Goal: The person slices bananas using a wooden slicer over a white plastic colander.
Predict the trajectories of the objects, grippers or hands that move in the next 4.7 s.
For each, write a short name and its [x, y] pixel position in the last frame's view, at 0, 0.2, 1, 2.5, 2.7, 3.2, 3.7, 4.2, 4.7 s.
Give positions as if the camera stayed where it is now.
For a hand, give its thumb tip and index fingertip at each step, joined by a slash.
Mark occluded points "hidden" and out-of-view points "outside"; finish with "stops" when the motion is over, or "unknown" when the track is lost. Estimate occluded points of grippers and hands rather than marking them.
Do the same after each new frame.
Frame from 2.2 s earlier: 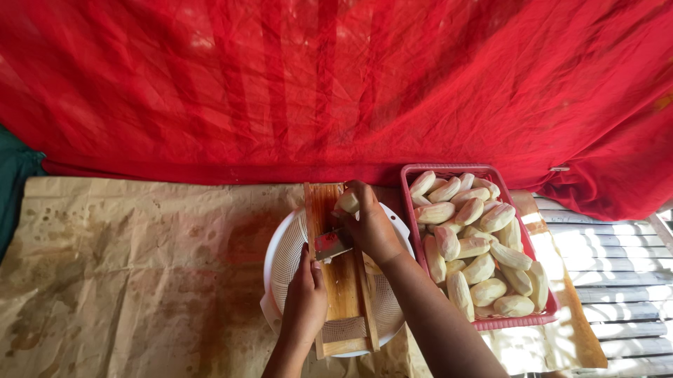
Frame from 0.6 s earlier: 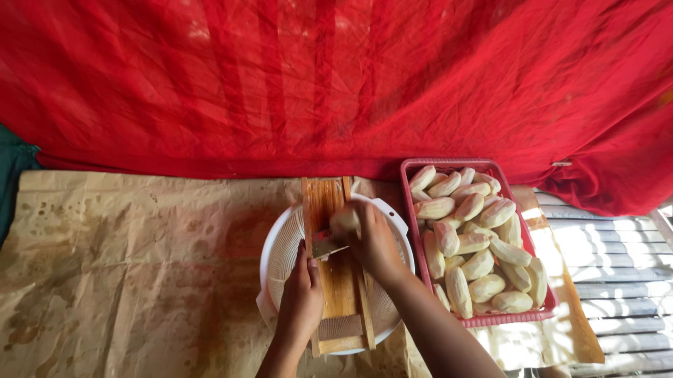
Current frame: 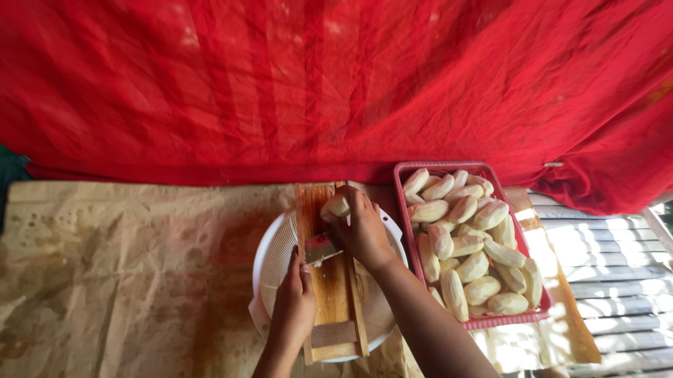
wooden slicer with metal blade: [328, 271] [330, 266] [328, 266] [312, 255] [289, 250] [325, 269] stops
peeled banana: [336, 207] [345, 248] [342, 263] [370, 182] [392, 185] [339, 275] [336, 235] [330, 221] [325, 216]
left hand: [306, 260]/[295, 239] [307, 265]/[299, 246] [307, 260]/[300, 238] [288, 241]/[292, 238] [258, 238]/[278, 233] [303, 269]/[291, 250] stops
right hand: [330, 222]/[342, 196] [339, 263]/[350, 235] [331, 267]/[343, 233] [369, 184]/[369, 173] [412, 172]/[390, 178] [341, 290]/[352, 257] [335, 250]/[341, 226] [329, 232]/[336, 209] [322, 225]/[329, 203]

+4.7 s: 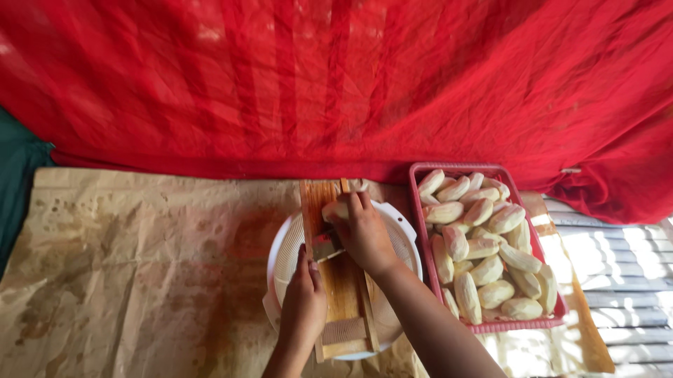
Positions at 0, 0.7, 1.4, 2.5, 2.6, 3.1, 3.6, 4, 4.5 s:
wooden slicer with metal blade: [336, 268] [318, 253] [302, 254] [336, 261] [337, 262] [333, 262] [336, 270] [335, 265] [335, 262]
peeled banana: [338, 211] [371, 190] [379, 237] [358, 270] [349, 290] [336, 236] [336, 212] [339, 227] [339, 241]
left hand: [313, 260]/[302, 238] [299, 233]/[296, 218] [282, 247]/[302, 242] [320, 262]/[298, 241] [319, 265]/[299, 244] [312, 262]/[298, 240] [312, 264]/[301, 240] [312, 264]/[302, 242] [314, 268]/[303, 247]
right hand: [334, 220]/[342, 198] [375, 186]/[373, 178] [398, 221]/[388, 219] [359, 287]/[365, 256] [352, 312]/[355, 278] [339, 255]/[342, 231] [340, 227]/[341, 206] [339, 240]/[344, 222] [341, 258]/[344, 238]

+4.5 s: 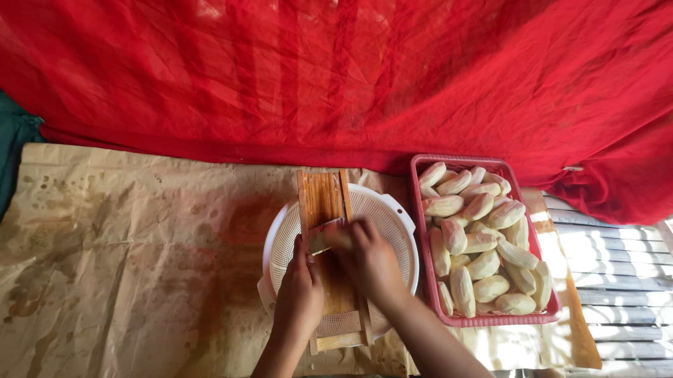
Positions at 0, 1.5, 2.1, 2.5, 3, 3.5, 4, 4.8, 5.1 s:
peeled banana: [338, 236] [341, 284] [340, 291] [329, 223] [329, 212] [331, 208] [322, 217] [333, 278] [327, 207]
right hand: [339, 253]/[343, 233] [348, 307]/[343, 272] [341, 307]/[340, 275] [328, 241]/[334, 219] [330, 220]/[334, 206] [336, 223]/[336, 204] [323, 230]/[325, 213] [334, 297]/[322, 268] [326, 225]/[332, 207]

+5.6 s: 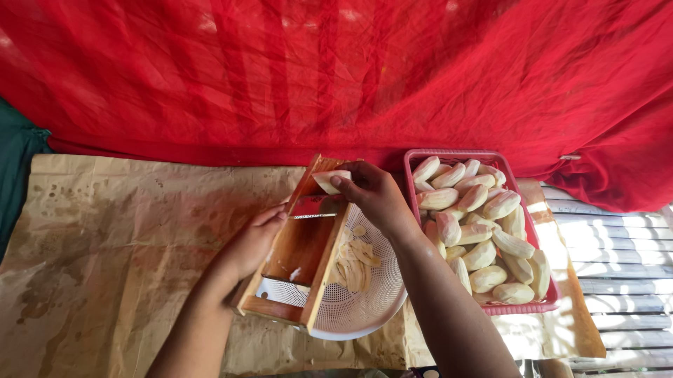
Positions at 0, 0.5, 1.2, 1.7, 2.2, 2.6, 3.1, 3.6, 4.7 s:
wooden slicer with metal blade: [302, 242] [326, 242] [333, 243] [328, 244] [329, 243] [331, 247] [331, 246] [291, 235] [310, 255]
peeled banana: [331, 181] [324, 251] [329, 268] [325, 261] [322, 234] [318, 198] [322, 196] [381, 198] [337, 259]
left hand: [281, 215]/[290, 210] [306, 236]/[299, 216] [308, 245]/[304, 226] [305, 242]/[300, 220] [304, 239]/[300, 219] [305, 239]/[303, 220] [306, 241]/[302, 223] [270, 225]/[290, 225] [291, 266]/[272, 243]
right hand: [339, 178]/[337, 176] [332, 270]/[329, 240] [326, 280]/[322, 249] [330, 278]/[325, 246] [331, 258]/[325, 230] [323, 210]/[319, 190] [325, 211]/[326, 193] [396, 207]/[386, 197] [337, 271]/[339, 247]

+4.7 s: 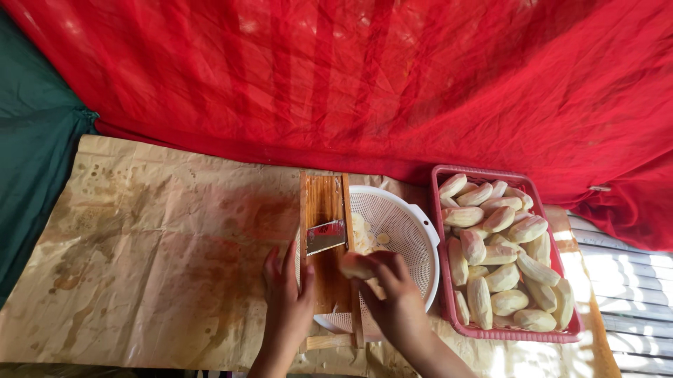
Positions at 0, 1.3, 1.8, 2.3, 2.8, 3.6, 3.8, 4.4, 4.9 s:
peeled banana: [357, 266] [316, 205] [329, 262] [327, 275] [322, 231] [322, 275] [322, 207] [322, 209] [338, 233]
left hand: [309, 268]/[292, 244] [309, 281]/[296, 259] stops
right hand: [356, 278]/[360, 255] [320, 218]/[313, 195] [326, 285]/[318, 251] [331, 305]/[323, 268] [332, 243]/[327, 223] [332, 293]/[316, 264] [331, 215]/[320, 194] [329, 223]/[320, 201] [343, 245]/[337, 220]

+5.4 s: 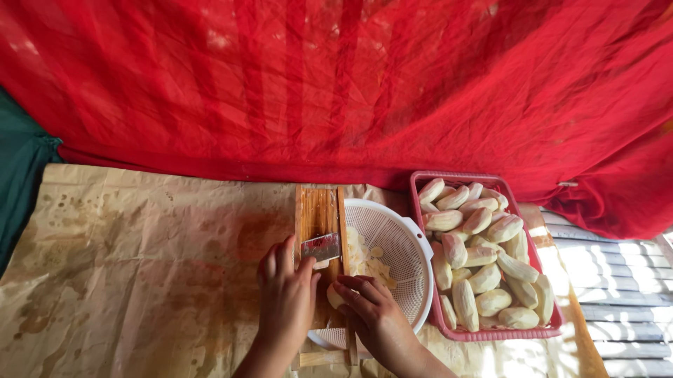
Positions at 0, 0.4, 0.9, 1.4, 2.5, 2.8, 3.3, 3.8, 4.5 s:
peeled banana: [336, 295] [330, 295] [330, 289] [320, 271] [327, 299] [332, 295] [330, 297] [324, 275] [327, 221]
left hand: [315, 272]/[308, 253] [322, 261]/[315, 256] [303, 242]/[282, 224] [307, 297]/[290, 271] [310, 293]/[293, 261] [319, 272]/[319, 252] [317, 265]/[316, 254] [299, 290]/[275, 263] [314, 305]/[294, 272]
right hand: [344, 310]/[335, 285] [337, 313]/[327, 287] [332, 302]/[325, 279] [324, 284]/[319, 260] [331, 319]/[325, 291] [330, 314]/[328, 288] [330, 313]/[327, 287] [326, 292]/[323, 267] [324, 231]/[322, 212]

